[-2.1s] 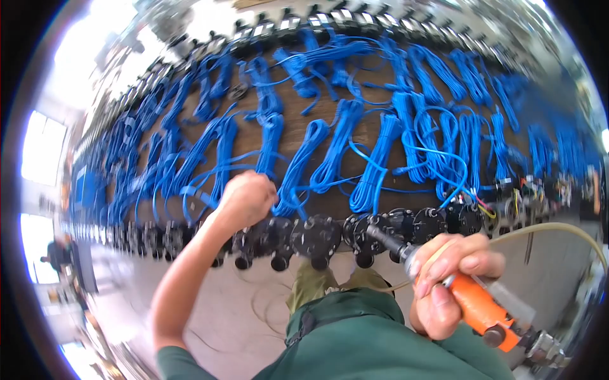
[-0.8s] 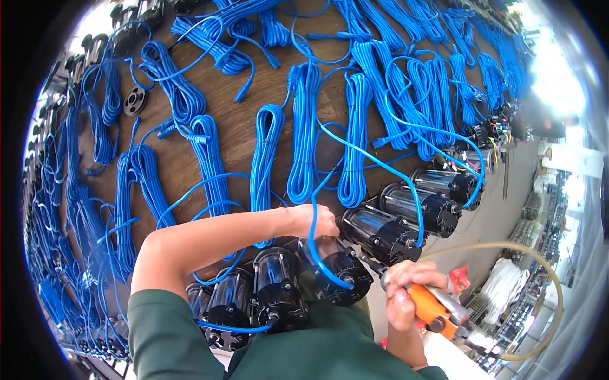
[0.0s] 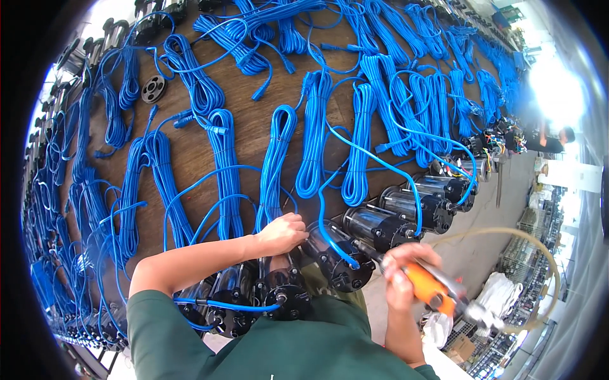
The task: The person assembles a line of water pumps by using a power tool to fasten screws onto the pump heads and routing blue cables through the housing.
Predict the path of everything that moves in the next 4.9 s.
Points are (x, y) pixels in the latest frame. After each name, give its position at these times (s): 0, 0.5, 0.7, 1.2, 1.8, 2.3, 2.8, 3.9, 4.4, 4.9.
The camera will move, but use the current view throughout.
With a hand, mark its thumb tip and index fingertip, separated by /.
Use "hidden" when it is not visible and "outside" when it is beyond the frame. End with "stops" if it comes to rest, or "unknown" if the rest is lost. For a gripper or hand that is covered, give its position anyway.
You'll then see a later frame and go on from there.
orange pneumatic screwdriver: (425, 285) (370, 315) (370, 306) (478, 335) (436, 299) (416, 295) (384, 304) (410, 235) (441, 269) (428, 255)
left hand: (301, 243)/(305, 237) (303, 239)/(308, 233) (301, 241)/(305, 236) (322, 334)/(325, 337) (341, 242)/(346, 242) (340, 244)/(347, 241) (346, 245)/(305, 245) (332, 252)/(300, 264) (355, 237)/(348, 231) (351, 237)/(347, 232)
right hand: (395, 273)/(412, 247) (337, 294)/(341, 286) (337, 290)/(338, 274) (457, 329)/(487, 324) (416, 298)/(409, 284) (387, 296)/(383, 291) (350, 310)/(341, 306) (382, 254)/(382, 246) (415, 282)/(419, 275) (403, 272)/(403, 265)

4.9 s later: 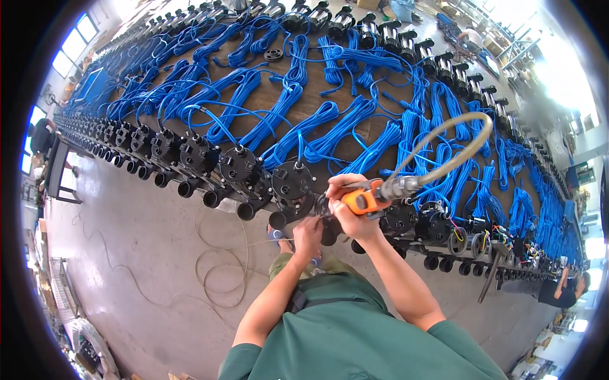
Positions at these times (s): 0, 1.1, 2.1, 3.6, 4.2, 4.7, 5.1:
orange pneumatic screwdriver: (363, 199) (445, 237) (416, 177) (439, 227) (417, 220) (417, 209) (373, 159)
left hand: (320, 222)/(320, 217) (338, 195)/(344, 202) (313, 198)/(319, 198) (352, 226)/(358, 224) (349, 225)/(356, 223) (350, 230)/(316, 209) (359, 226)/(332, 190)
right hand: (332, 200)/(333, 180) (420, 222)/(441, 217) (394, 174)/(417, 167) (420, 225)/(432, 197) (394, 218)/(400, 193) (391, 210)/(396, 184) (347, 164)/(347, 146)

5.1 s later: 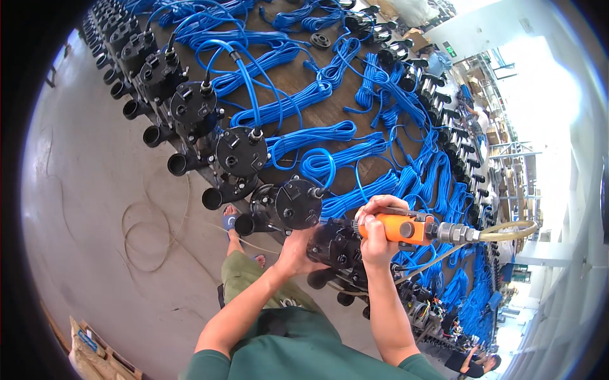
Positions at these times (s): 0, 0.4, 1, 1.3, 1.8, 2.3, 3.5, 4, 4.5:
orange pneumatic screwdriver: (400, 228) (390, 260) (390, 281) (378, 275) (397, 219) (420, 292) (470, 298) (441, 275) (450, 287)
left hand: (327, 264)/(319, 220) (326, 260)/(316, 218) (323, 258)/(315, 218) (320, 250)/(299, 214) (306, 250)/(288, 236) (312, 257)/(312, 252) (372, 282)/(353, 241) (373, 285)/(354, 246) (360, 290)/(348, 255)
right hand: (369, 217)/(380, 200) (352, 251)/(359, 228) (362, 271)/(369, 259) (360, 272)/(369, 251) (383, 221)/(391, 213) (405, 285)/(421, 270) (452, 282)/(463, 265) (421, 261)/(434, 241) (433, 279)/(447, 250)

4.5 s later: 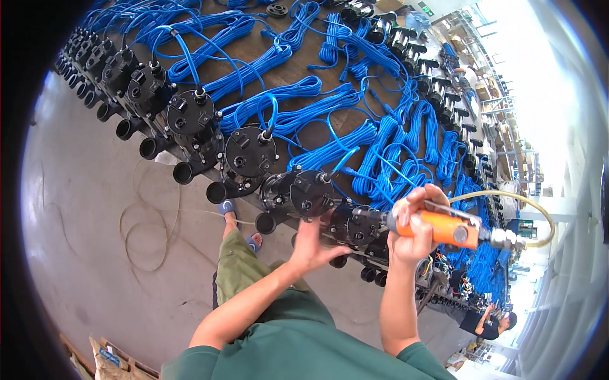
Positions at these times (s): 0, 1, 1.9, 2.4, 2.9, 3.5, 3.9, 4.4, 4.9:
orange pneumatic screwdriver: (441, 228) (451, 235) (421, 204) (404, 189) (401, 198) (403, 189) (410, 198) (424, 206) (411, 196)
left hand: (346, 247)/(328, 209) (341, 243)/(308, 206) (358, 232)/(328, 196) (355, 233)/(329, 184) (353, 234)/(326, 185) (355, 232)/(326, 185) (352, 237)/(333, 197) (360, 238)/(342, 200) (364, 241)/(342, 200)
right hand: (418, 220)/(430, 183) (427, 219)/(441, 194) (390, 192)/(402, 169) (371, 182)/(379, 164) (368, 188)/(377, 170) (372, 181)/(383, 157) (378, 189)/(389, 162) (401, 201)/(404, 190) (395, 206)/(403, 195)

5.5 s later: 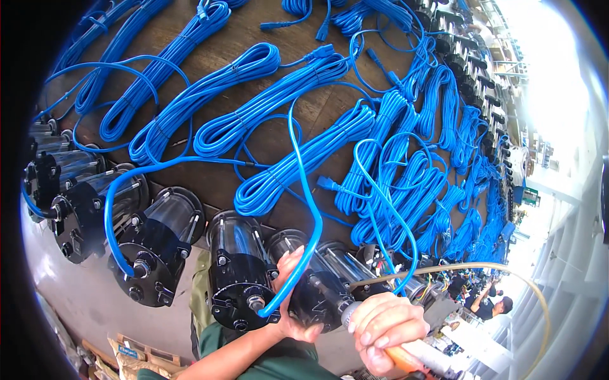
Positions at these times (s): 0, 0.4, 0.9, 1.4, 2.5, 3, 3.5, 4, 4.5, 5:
orange pneumatic screwdriver: (404, 355) (397, 367) (385, 365) (411, 356) outside outside outside outside (425, 315) (415, 313)
left hand: (327, 330)/(309, 262) (326, 325)/(306, 263) (324, 316)/(309, 264) (322, 301)/(307, 255) (305, 270)/(310, 272) (305, 272)/(313, 274) (304, 275)/(312, 278) (302, 277)/(311, 280) (432, 378)/(427, 349) (416, 341)/(424, 347)
right hand: (370, 353)/(381, 344) (358, 345)/(371, 339) (349, 343)/(362, 326) (376, 344)/(388, 320) outside outside/(434, 370) outside/(425, 373) outside/(433, 355) (342, 266)/(374, 244) (365, 278)/(395, 262)

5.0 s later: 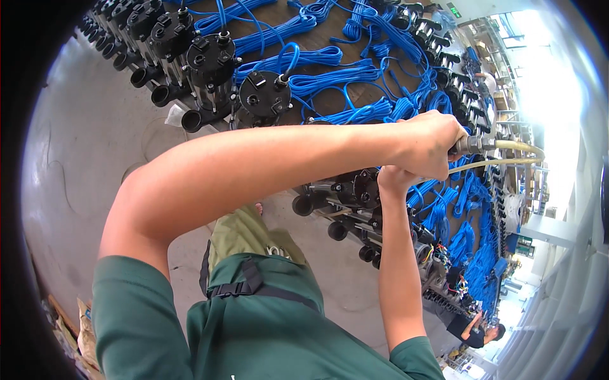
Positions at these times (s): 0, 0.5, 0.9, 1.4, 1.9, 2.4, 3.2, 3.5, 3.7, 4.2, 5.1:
orange pneumatic screwdriver: (428, 150) (419, 152) (421, 159) (431, 156) (464, 187) (448, 238) (441, 248) (424, 239) (423, 236) (448, 240) (438, 184)
left hand: (435, 162)/(441, 156) (434, 163)/(440, 157) (434, 167)/(439, 161) (436, 178)/(454, 153) (466, 220)/(485, 186) (336, 208)/(345, 209) (333, 210)/(339, 211) (331, 210)/(340, 211) (331, 209)/(341, 211) (323, 213)/(328, 219) (347, 225)/(327, 185)
right hand: (395, 142)/(410, 132) (398, 144)/(414, 131) (398, 149)/(415, 138) (396, 144)/(419, 135) (465, 191)/(461, 154) (429, 224)/(446, 201) (430, 238)/(445, 219) (407, 229)/(422, 213) (405, 228)/(419, 212) (428, 233)/(445, 205) (414, 165)/(429, 152)

